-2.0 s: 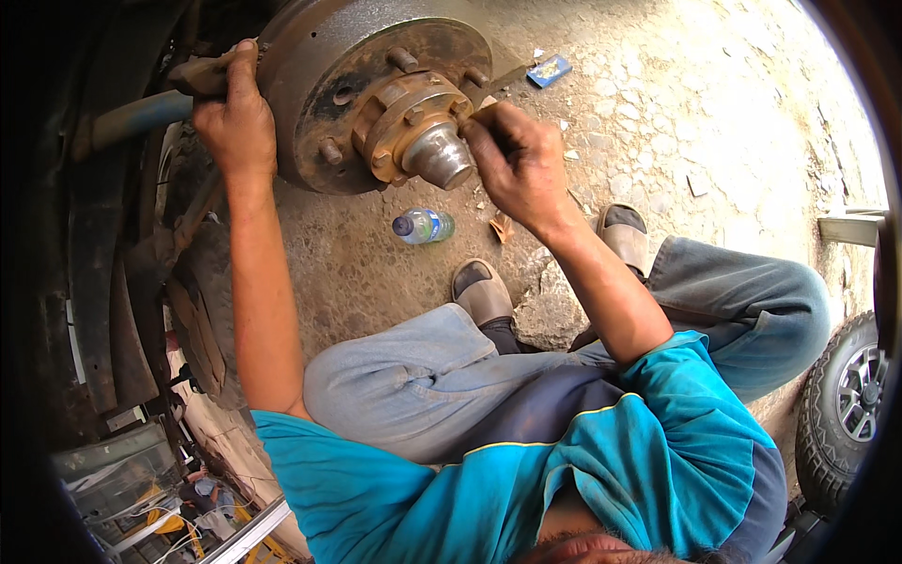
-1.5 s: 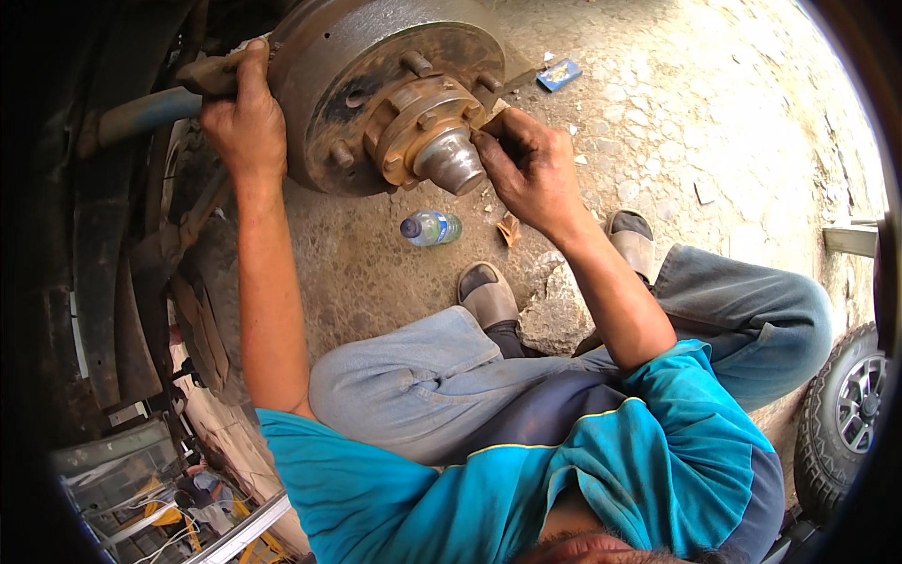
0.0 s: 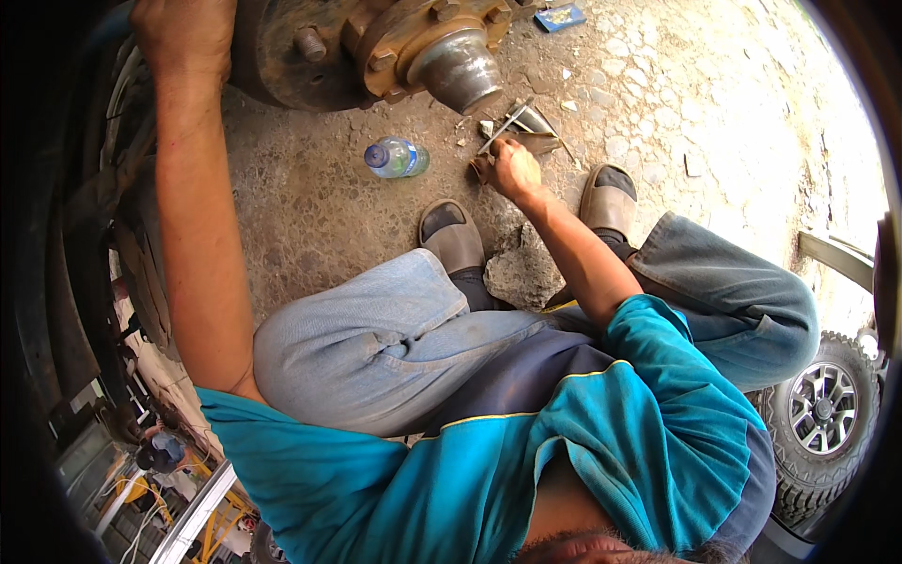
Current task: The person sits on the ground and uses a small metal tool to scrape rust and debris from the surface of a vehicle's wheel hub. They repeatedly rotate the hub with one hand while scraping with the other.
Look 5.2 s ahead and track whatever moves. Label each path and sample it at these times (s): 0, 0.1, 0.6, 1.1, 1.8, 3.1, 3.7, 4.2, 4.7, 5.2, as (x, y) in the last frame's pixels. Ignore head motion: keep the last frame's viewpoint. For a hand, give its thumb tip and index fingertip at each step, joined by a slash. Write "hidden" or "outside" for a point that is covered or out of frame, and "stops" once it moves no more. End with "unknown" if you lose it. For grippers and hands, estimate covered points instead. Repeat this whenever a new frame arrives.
crumpled brown sandpaper piece: (482, 168) (482, 168) (476, 176) (535, 48) (574, 35) (581, 17) (580, 21) (584, 19) (572, 22) (575, 29)
right hand: (483, 162)/(496, 155) (472, 170)/(489, 154) (477, 167)/(476, 161) (509, 56)/(507, 53) (490, 59)/(505, 36) (494, 45)/(509, 34) (491, 46)/(507, 27) (493, 47)/(508, 26) (496, 45)/(506, 27) (489, 54)/(502, 37)

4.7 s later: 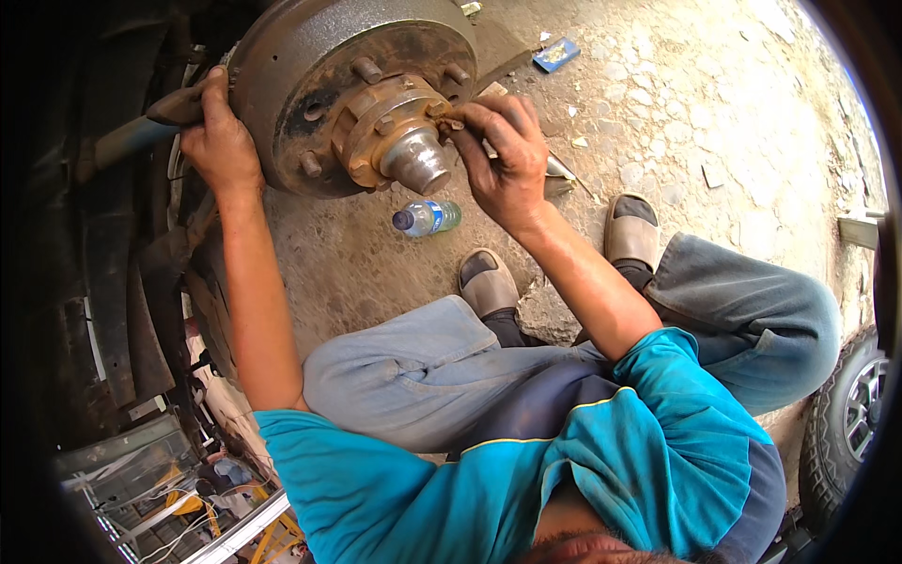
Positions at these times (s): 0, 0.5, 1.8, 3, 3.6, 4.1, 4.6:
crumpled brown sandpaper piece: (445, 123) (449, 126) (465, 103) (455, 115) (461, 105) (451, 124) (449, 131)

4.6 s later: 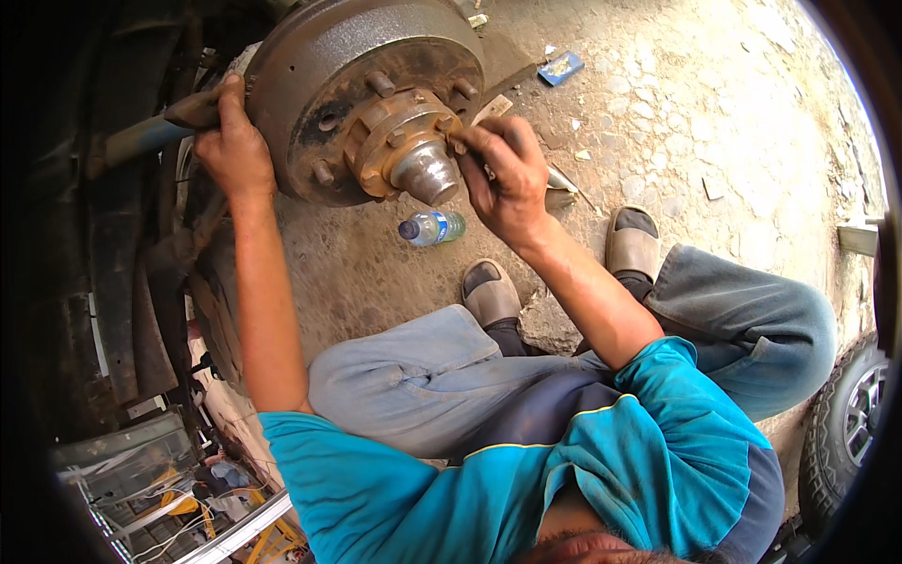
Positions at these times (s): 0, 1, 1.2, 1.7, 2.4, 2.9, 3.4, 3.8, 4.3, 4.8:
crumpled brown sandpaper piece: (457, 144) (459, 137) (456, 146) (464, 128) (460, 144) (460, 130) (491, 125) (479, 128) (480, 131) (472, 129)
right hand: (463, 150)/(463, 132) (467, 148)/(462, 127) (464, 154)/(458, 135) (470, 140)/(469, 118) (466, 151)/(463, 133) (466, 142)/(465, 120) (483, 131)/(489, 120) (470, 137)/(479, 121) (465, 139)/(477, 131) (466, 138)/(476, 129)

